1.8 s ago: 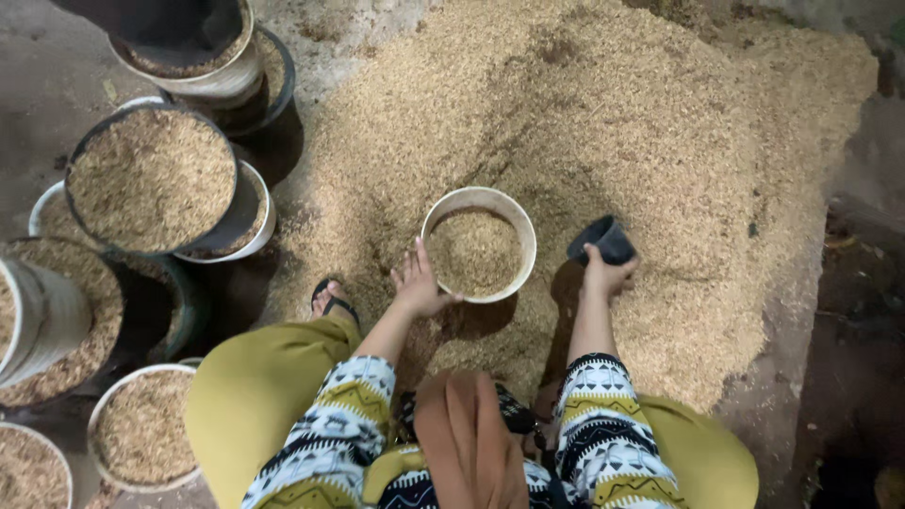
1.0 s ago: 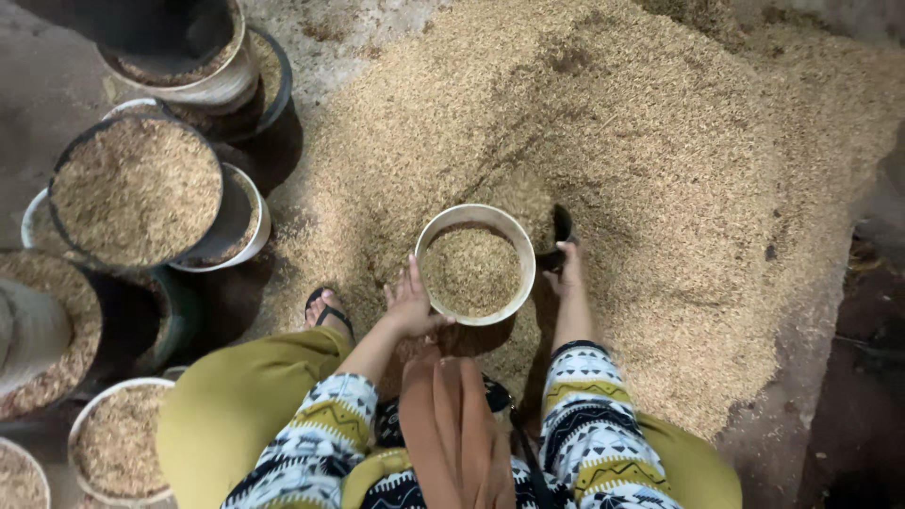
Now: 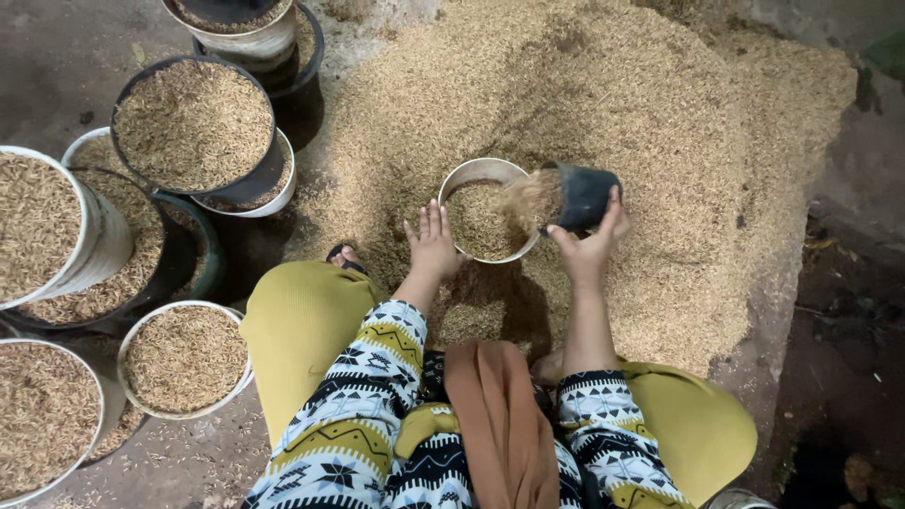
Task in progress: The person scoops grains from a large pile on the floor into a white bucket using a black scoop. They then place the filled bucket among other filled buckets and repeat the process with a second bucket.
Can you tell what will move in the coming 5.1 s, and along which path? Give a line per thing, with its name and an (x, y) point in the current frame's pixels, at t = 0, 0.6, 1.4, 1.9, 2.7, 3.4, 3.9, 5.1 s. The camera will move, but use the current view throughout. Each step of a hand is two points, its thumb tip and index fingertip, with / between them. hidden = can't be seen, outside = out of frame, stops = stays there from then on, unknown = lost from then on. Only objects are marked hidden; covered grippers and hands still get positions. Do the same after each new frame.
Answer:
small black scoop pot: (581, 198) (571, 197) (571, 195) (563, 194) (558, 235) (587, 192) (576, 193) (600, 218)
right hand: (549, 233)/(619, 192) (541, 236)/(606, 193) (534, 238)/(603, 193) (525, 238)/(587, 192) (545, 236)/(588, 241) (588, 212)/(624, 202) (539, 241)/(605, 190) (589, 219)/(635, 232)

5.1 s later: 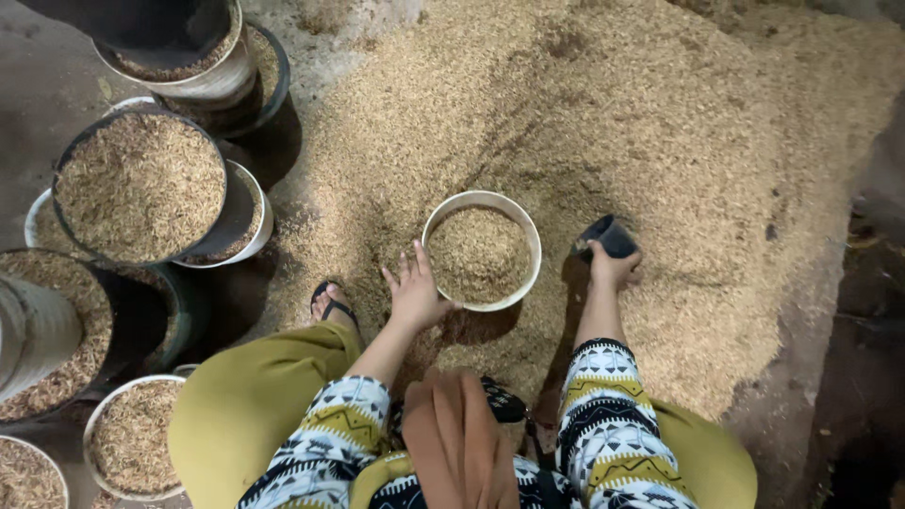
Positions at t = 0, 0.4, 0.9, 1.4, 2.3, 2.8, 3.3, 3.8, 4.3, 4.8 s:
small black scoop pot: (605, 238) (558, 213) (586, 213) (588, 237) (562, 234) (559, 234) (559, 233) (578, 302) (544, 291) (601, 251)
right hand: (593, 241)/(646, 252) (541, 215)/(564, 216) (591, 234)/(623, 218) (554, 276)/(638, 238) (530, 282)/(602, 235) (526, 283)/(596, 235) (516, 282)/(599, 236) (554, 309)/(610, 305) (539, 301)/(548, 301) (589, 272)/(648, 257)

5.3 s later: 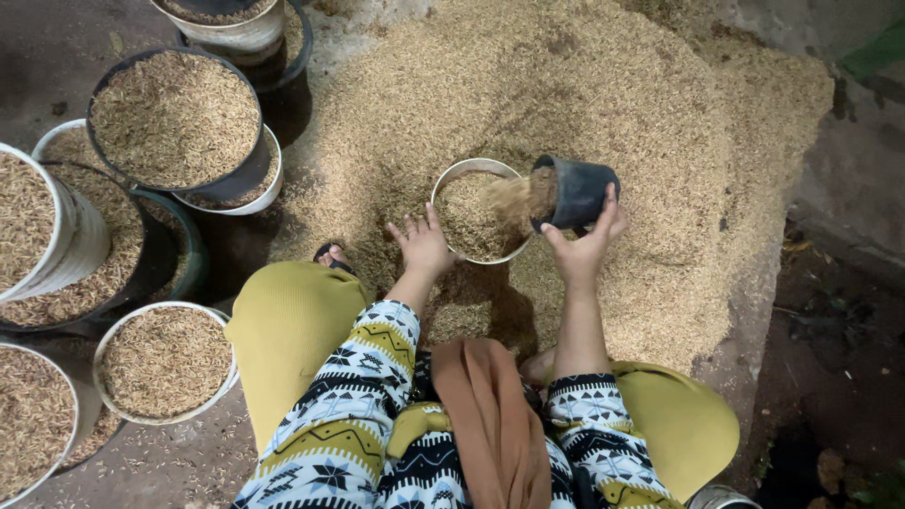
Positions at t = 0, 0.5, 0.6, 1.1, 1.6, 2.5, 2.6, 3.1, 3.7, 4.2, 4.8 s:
small black scoop pot: (575, 194) (560, 191) (559, 191) (561, 190) (592, 212) (556, 220) (573, 216) (565, 201) (554, 190) (600, 190) (570, 154)
right hand: (543, 232)/(615, 191) (527, 237)/(594, 191) (527, 237)/(594, 190) (521, 237)/(591, 191) (595, 207)/(625, 225) (562, 225)/(558, 234) (574, 219)/(604, 226) (537, 236)/(606, 197) (519, 237)/(584, 191) (567, 198)/(641, 200) (537, 182)/(580, 157)

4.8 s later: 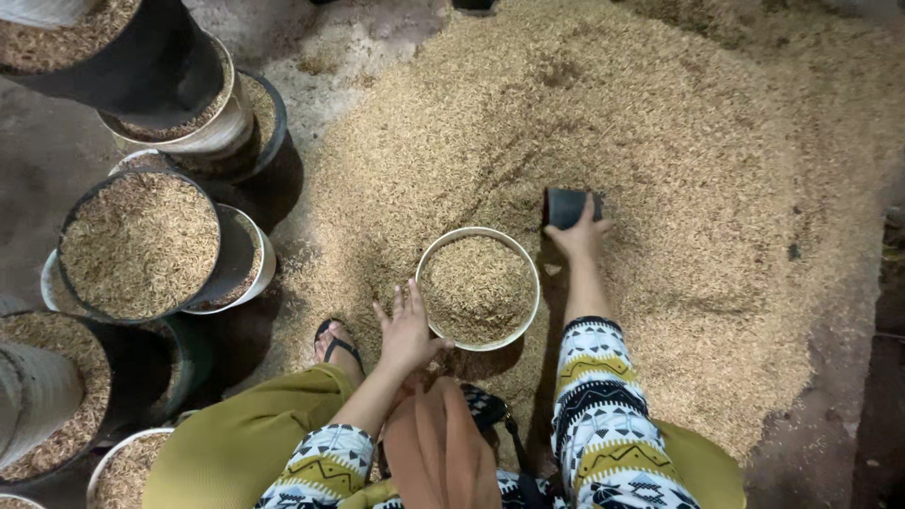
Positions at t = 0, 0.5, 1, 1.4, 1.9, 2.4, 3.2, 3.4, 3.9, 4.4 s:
small black scoop pot: (573, 209) (550, 214) (577, 227) (556, 239) (606, 252) (607, 319) stops
left hand: (458, 356)/(413, 290) (454, 350)/(413, 283) (456, 346)/(415, 285) (459, 346)/(416, 288) (456, 347)/(415, 288) (458, 348)/(415, 283) (450, 353)/(410, 281) (461, 353)/(422, 282) (461, 352)/(415, 283) (445, 345)/(393, 281)
right hand: (543, 234)/(593, 200) (554, 225)/(562, 223) (553, 305)/(616, 236) (524, 329)/(573, 269) (559, 305)/(630, 264) (459, 293)/(467, 256) (413, 326)/(408, 281) (439, 275)/(445, 233) (513, 247)/(534, 227) (412, 354)/(405, 317)

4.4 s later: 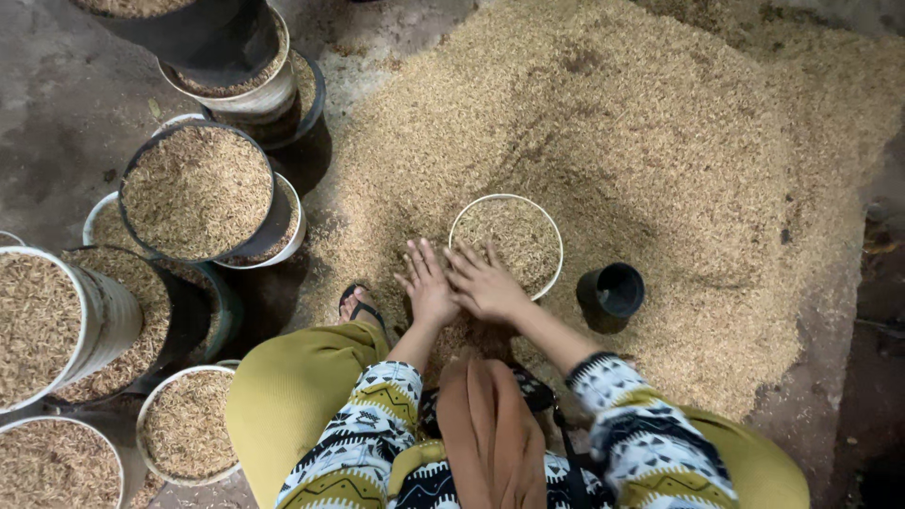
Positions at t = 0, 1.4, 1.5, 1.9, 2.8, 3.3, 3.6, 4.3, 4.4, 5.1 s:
white bucket: (506, 249) (506, 249) (505, 249) (514, 244) (529, 264) (480, 256) (361, 259) outside outside outside
left hand: (469, 304)/(425, 241) (489, 280)/(447, 238) (467, 253)/(442, 220) (439, 213)/(470, 192) (402, 263)/(451, 213) (336, 262)/(384, 209) (207, 321)/(246, 238) outside outside outside
right hand: (442, 307)/(435, 274) (540, 241)/(557, 206) (585, 226)/(587, 207) (569, 243)/(549, 238) (635, 261)/(593, 233) (589, 229)/(547, 204) (480, 188)/(440, 175) outside outside outside

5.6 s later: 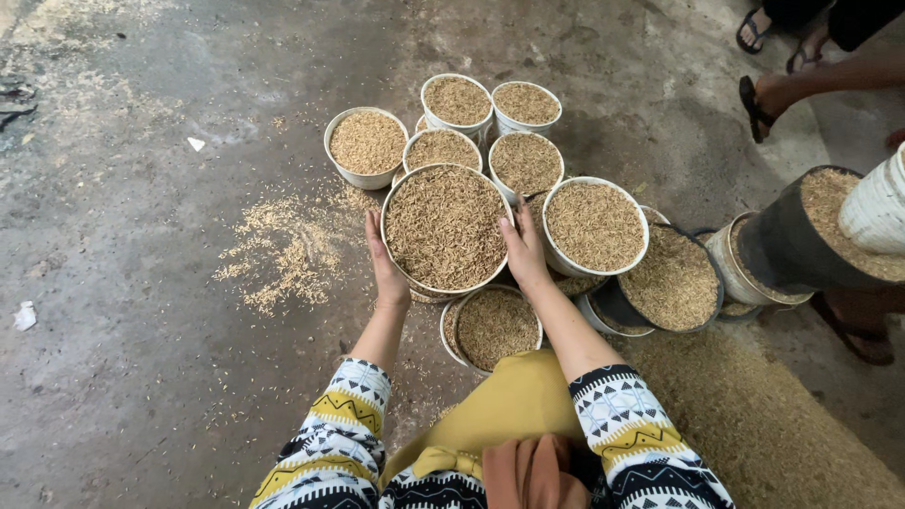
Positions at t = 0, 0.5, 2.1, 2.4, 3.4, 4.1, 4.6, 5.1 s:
white bucket: (445, 229) (458, 226) hidden hidden (588, 326) hidden hidden hidden
left hand: (369, 244)/(363, 215) (358, 251)/(355, 219) outside outside outside outside outside outside
right hand: (504, 230)/(522, 205) (511, 233)/(534, 208) outside outside outside outside outside outside

